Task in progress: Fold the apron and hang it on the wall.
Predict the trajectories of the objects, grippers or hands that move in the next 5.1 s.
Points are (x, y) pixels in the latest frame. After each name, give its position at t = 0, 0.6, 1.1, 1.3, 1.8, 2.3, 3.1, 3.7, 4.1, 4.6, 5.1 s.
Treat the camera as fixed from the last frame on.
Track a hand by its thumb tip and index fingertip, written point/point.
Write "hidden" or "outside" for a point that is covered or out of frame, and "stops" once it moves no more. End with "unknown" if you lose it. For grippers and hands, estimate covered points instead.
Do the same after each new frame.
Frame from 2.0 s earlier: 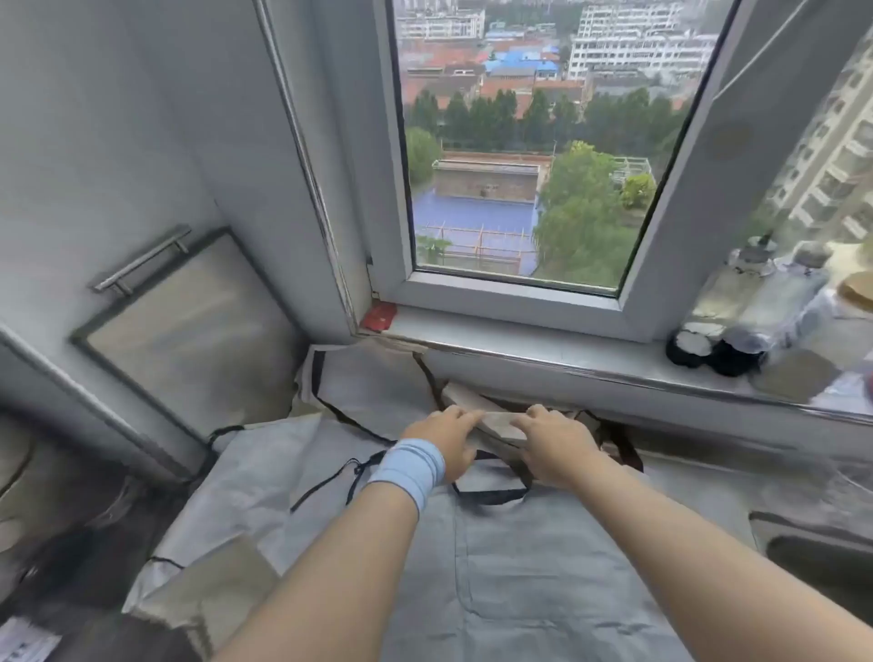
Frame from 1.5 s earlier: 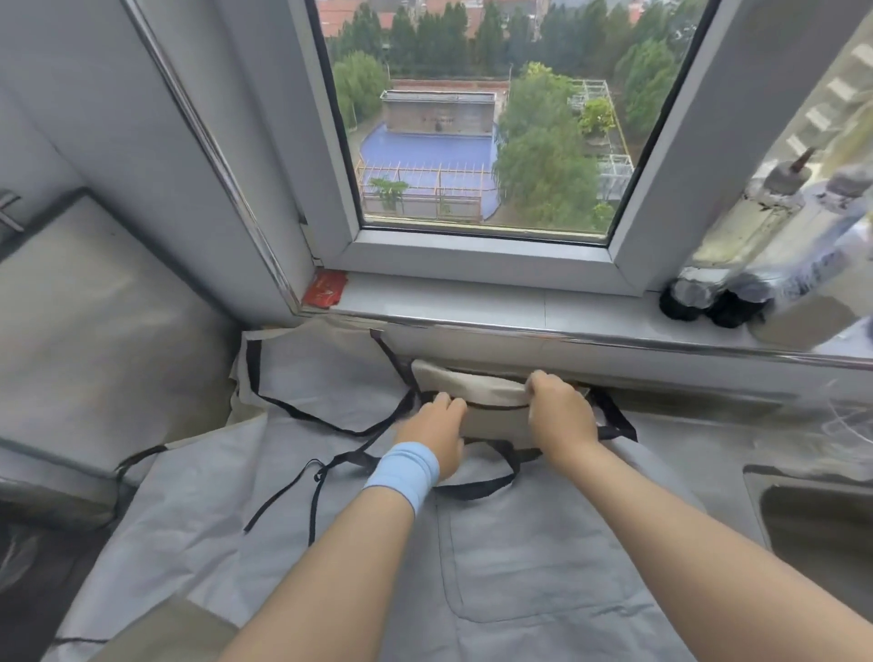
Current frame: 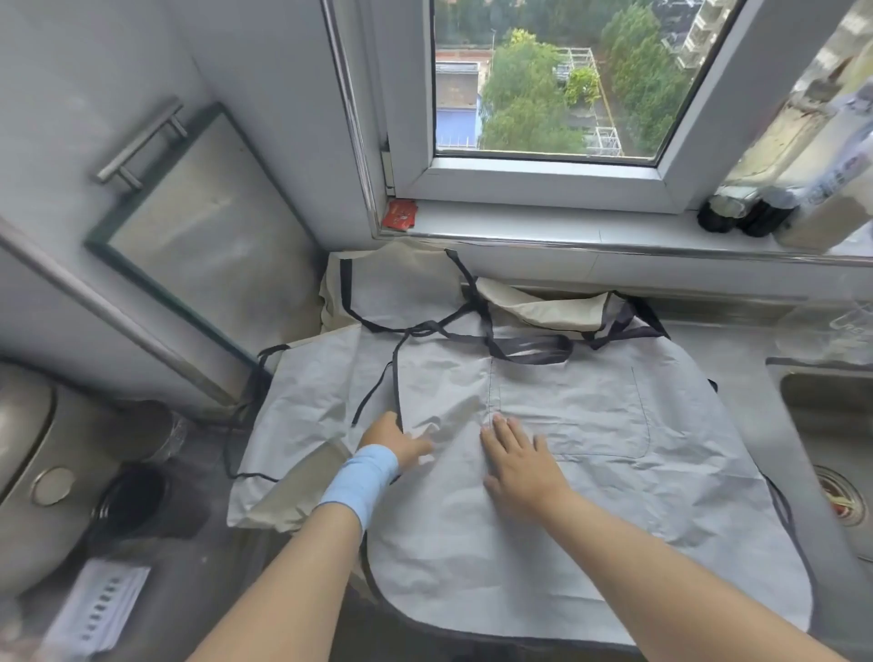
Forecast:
beige and grey apron with black trim: (573, 457) (645, 508) (673, 506) (661, 503) (638, 507) (580, 460) (579, 445) (589, 441) (597, 456) stops
left hand: (431, 441)/(402, 430) (513, 462)/(490, 423) (594, 528)/(604, 501) (561, 543)/(574, 506) (537, 509)/(540, 493) (460, 372)/(470, 378) (475, 397)/(471, 398) (560, 390)/(564, 402) (619, 433)/(617, 440) (566, 441)/(572, 436) (580, 408)/(578, 411)
right hand: (490, 474)/(491, 429) (554, 491)/(540, 487) (691, 556)/(671, 536) (670, 564)/(629, 486) (597, 479)/(591, 482) (497, 356)/(483, 362) (512, 347)/(487, 332) (608, 360)/(604, 366) (627, 415)/(628, 433) (650, 430)/(653, 445) (592, 448)/(599, 460)

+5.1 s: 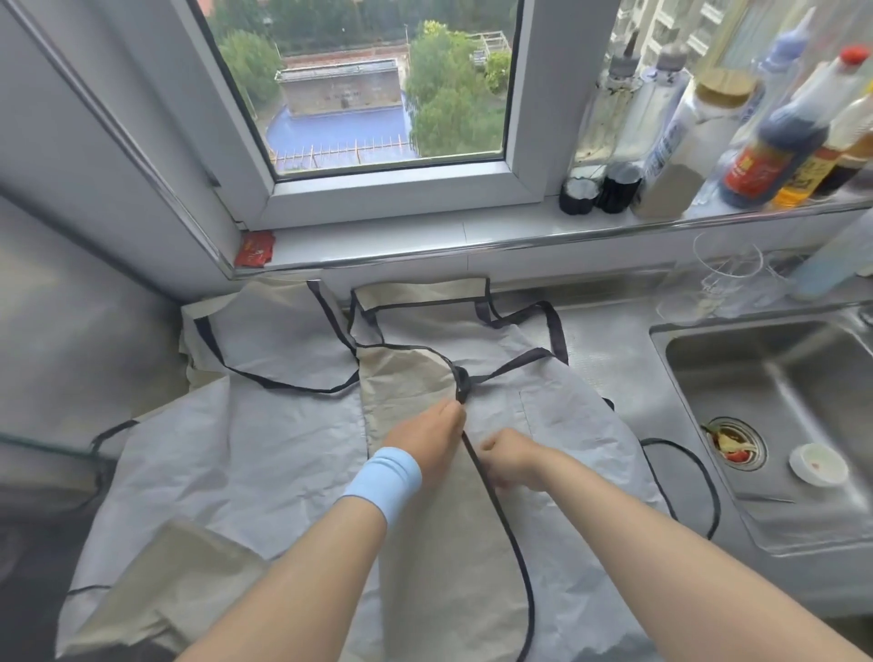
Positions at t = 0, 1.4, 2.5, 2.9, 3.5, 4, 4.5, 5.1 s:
beige and grey apron with black trim: (484, 478) (494, 469) (493, 525) (457, 493) (455, 473) (464, 476) (442, 472) (446, 463)
left hand: (456, 426)/(455, 430) (519, 478)/(524, 444) (508, 514)/(501, 510) (397, 535)/(391, 524) (544, 447)/(556, 419) (506, 388)/(517, 393) (413, 357)/(416, 375) (411, 374)/(419, 365)
right hand: (480, 463)/(484, 475) (559, 475)/(562, 436) (501, 536)/(483, 533) (486, 536)/(464, 516) (590, 448)/(589, 446) (537, 423)/(542, 430) (412, 350)/(400, 354) (506, 381)/(497, 359)

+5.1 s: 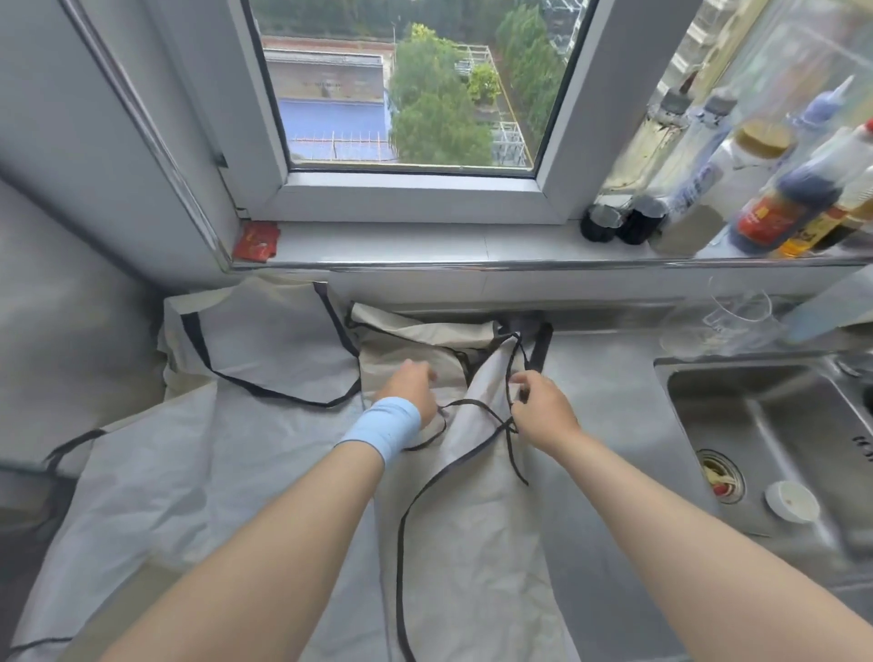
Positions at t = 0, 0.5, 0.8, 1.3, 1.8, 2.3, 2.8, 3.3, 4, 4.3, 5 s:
beige and grey apron with black trim: (457, 491) (461, 490) (460, 487) (459, 481) (454, 478) (451, 494) (452, 488) (468, 496) (469, 462) (463, 457) (449, 460)
left hand: (425, 394)/(431, 383) (462, 428)/(472, 402) (458, 444)/(466, 401) (403, 403)/(391, 394) (403, 435)/(394, 385) (420, 476)/(413, 470) (411, 422)/(398, 389) (420, 383)/(428, 387) (423, 286)/(440, 271) (368, 358)/(380, 360) (364, 366)/(363, 369)
right hand: (524, 408)/(513, 383) (517, 405)/(522, 404) (501, 397)/(517, 399) (473, 371)/(453, 358) (462, 440)/(458, 425) (447, 446)/(429, 409) (490, 445)/(469, 402) (486, 386)/(490, 364) (528, 312)/(523, 295) (441, 338)/(416, 329) (418, 314)/(384, 302)

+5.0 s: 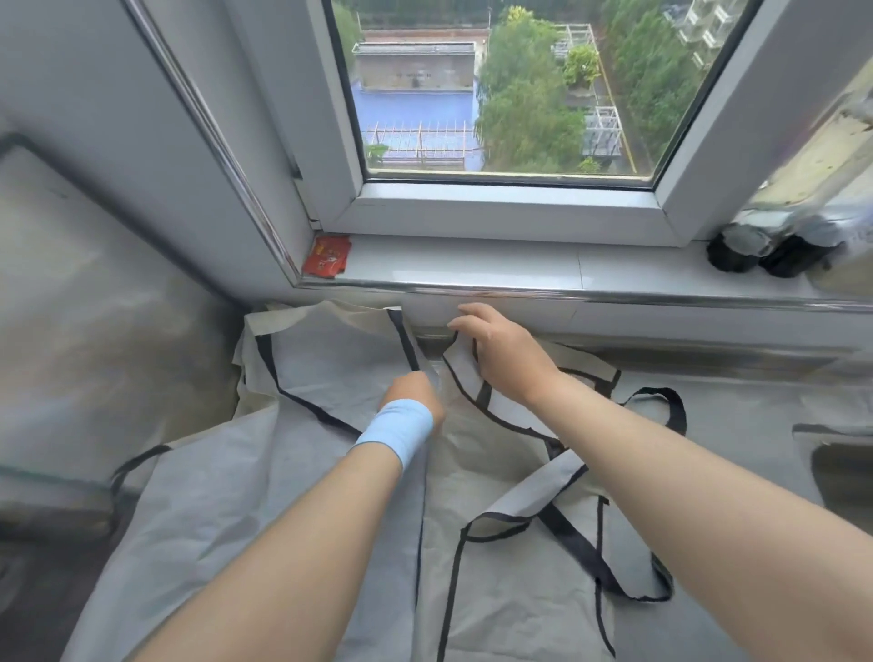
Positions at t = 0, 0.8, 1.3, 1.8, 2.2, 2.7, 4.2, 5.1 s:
beige and grey apron with black trim: (516, 525) (523, 528) (542, 525) (535, 517) (545, 519) (536, 511) (558, 536) outside
left hand: (428, 399)/(427, 401) (568, 426)/(582, 403) (550, 344)/(550, 331) (623, 387)/(601, 383) (619, 372)/(595, 391) (573, 326)/(577, 337) (489, 497)/(490, 483) outside
right hand: (493, 348)/(457, 331) (636, 479)/(638, 470) (636, 343)/(633, 327) (591, 416)/(590, 404) (608, 426)/(582, 400) (604, 425)/(612, 402) (576, 492)/(591, 430) outside

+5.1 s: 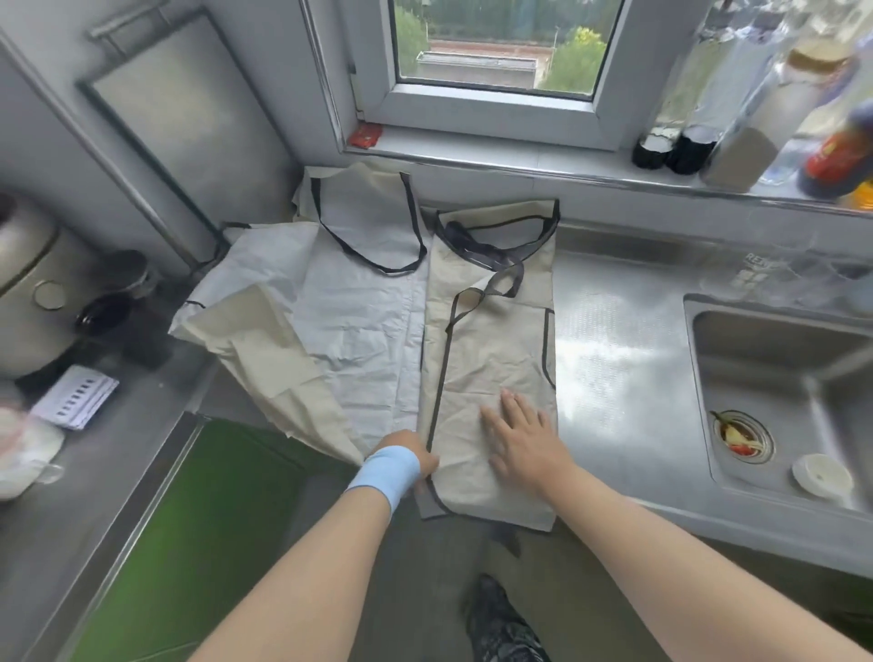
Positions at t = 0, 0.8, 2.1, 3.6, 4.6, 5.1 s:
beige and grey apron with black trim: (491, 362) (496, 373) (501, 345) (495, 353) (498, 341) (494, 341)
left hand: (433, 460)/(418, 473) (448, 495)/(443, 497) (471, 285)/(475, 278) (475, 249)/(483, 251) (486, 298)/(468, 302) (446, 219)/(440, 202)
right hand: (491, 452)/(484, 401) (515, 506)/(496, 471) (537, 291)/(532, 288) (537, 270)/(537, 262) (529, 238)/(522, 240) (529, 264)/(532, 248)

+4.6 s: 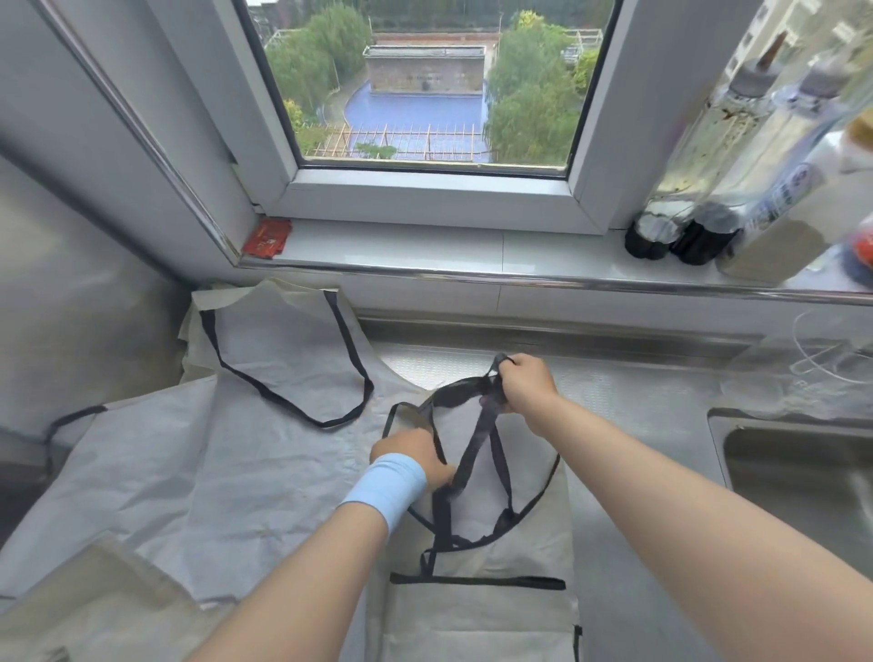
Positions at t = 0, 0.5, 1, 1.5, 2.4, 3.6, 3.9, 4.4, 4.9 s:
beige and grey apron with black trim: (477, 539) (473, 535) (474, 531) (468, 526) (469, 526) (484, 524) (479, 558) (481, 594) (471, 627)
left hand: (456, 465)/(431, 470) (388, 354)/(379, 325) (469, 427)/(462, 424) (393, 362)/(395, 369) (402, 325)/(424, 305) (450, 399)/(461, 384) (472, 512)/(471, 508) (408, 657)/(450, 620) outside
right hand: (504, 367)/(495, 373) (508, 405)/(509, 372) (476, 370)/(473, 380) (499, 381)/(499, 404) (492, 383)/(485, 388) (552, 413)/(533, 401) (510, 533)/(508, 507) (526, 655)/(514, 597) outside

